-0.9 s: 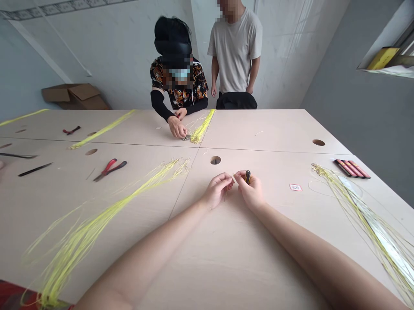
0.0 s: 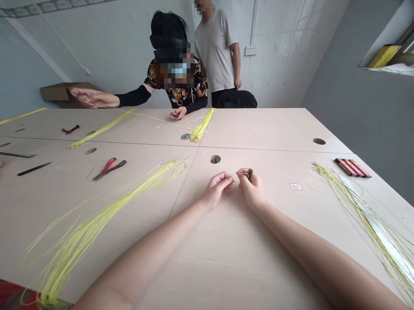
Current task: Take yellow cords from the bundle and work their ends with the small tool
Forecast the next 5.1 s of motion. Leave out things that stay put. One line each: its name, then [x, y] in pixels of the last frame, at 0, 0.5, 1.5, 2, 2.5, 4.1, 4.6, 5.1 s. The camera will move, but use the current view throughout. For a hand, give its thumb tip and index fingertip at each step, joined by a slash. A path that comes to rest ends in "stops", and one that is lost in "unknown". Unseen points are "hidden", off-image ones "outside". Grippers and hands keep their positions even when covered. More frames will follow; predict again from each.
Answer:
small black and yellow tool: [250, 174] [250, 175] [252, 176] [250, 177] [250, 176] hidden hidden outside
thin yellow cord with metal end: [234, 177] [234, 177] [235, 178] [234, 178] [233, 175] hidden hidden outside
left hand: [232, 179]/[231, 183] [231, 177]/[229, 182] [233, 178]/[232, 183] [232, 179]/[230, 185] [225, 174]/[228, 177] [249, 215]/[239, 219] stops

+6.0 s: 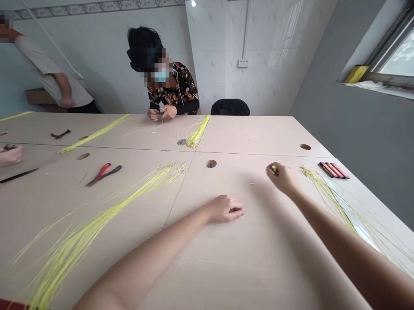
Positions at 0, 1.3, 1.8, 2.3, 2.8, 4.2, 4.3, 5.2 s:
small black and yellow tool: [275, 170] [243, 180] stops
left hand: [242, 214]/[236, 218] [185, 174]/[185, 173] [182, 176]/[183, 174] [183, 173]/[185, 173] [185, 172]/[187, 173] stops
right hand: [267, 171]/[267, 171] [243, 184]/[239, 181] stops

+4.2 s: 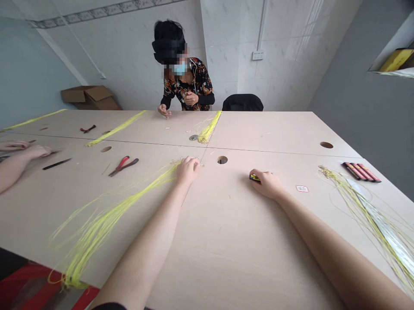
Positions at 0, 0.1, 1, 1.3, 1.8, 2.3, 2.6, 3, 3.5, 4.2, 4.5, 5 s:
thin yellow cord with metal end: hidden hidden hidden hidden hidden hidden hidden hidden [211, 172] [223, 183] [224, 184] [233, 184]
left hand: [196, 165]/[198, 166] [196, 166]/[198, 167] [198, 166]/[199, 166] [199, 169]/[201, 169] [200, 169]/[201, 170] [201, 167]/[202, 168] [200, 169]/[201, 171] [201, 167]/[203, 168] [209, 172]/[213, 170] [217, 180]/[220, 179] [220, 181]/[221, 183] [225, 181]/[230, 184]

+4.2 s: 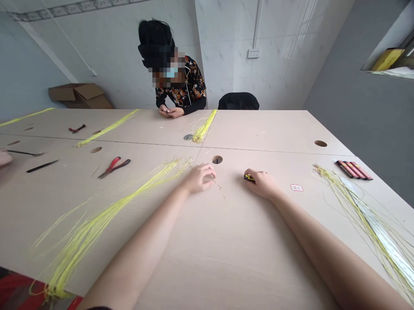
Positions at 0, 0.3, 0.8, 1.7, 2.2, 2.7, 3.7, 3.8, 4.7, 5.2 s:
thin yellow cord with metal end: [217, 183] [219, 185] [227, 184] [237, 187] [237, 188] [237, 186] [237, 183] stops
left hand: [211, 181]/[215, 180] [215, 182]/[215, 184] [220, 182]/[224, 185] [231, 186]/[233, 189] [232, 187]/[234, 190] [234, 185]/[234, 187] [240, 187]/[234, 188] [240, 186]/[234, 187] [235, 180]/[233, 191] [237, 183]/[232, 193]
right hand: [250, 182]/[245, 178] [249, 181]/[245, 178] [249, 183]/[244, 181] [246, 191]/[240, 189] [244, 192]/[240, 192] [241, 188]/[240, 190] [238, 179]/[239, 183] stops

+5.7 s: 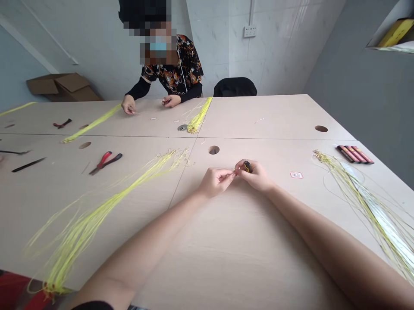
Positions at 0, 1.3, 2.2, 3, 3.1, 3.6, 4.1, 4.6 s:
small black and yellow tool: [247, 167] [245, 168] [241, 176] stops

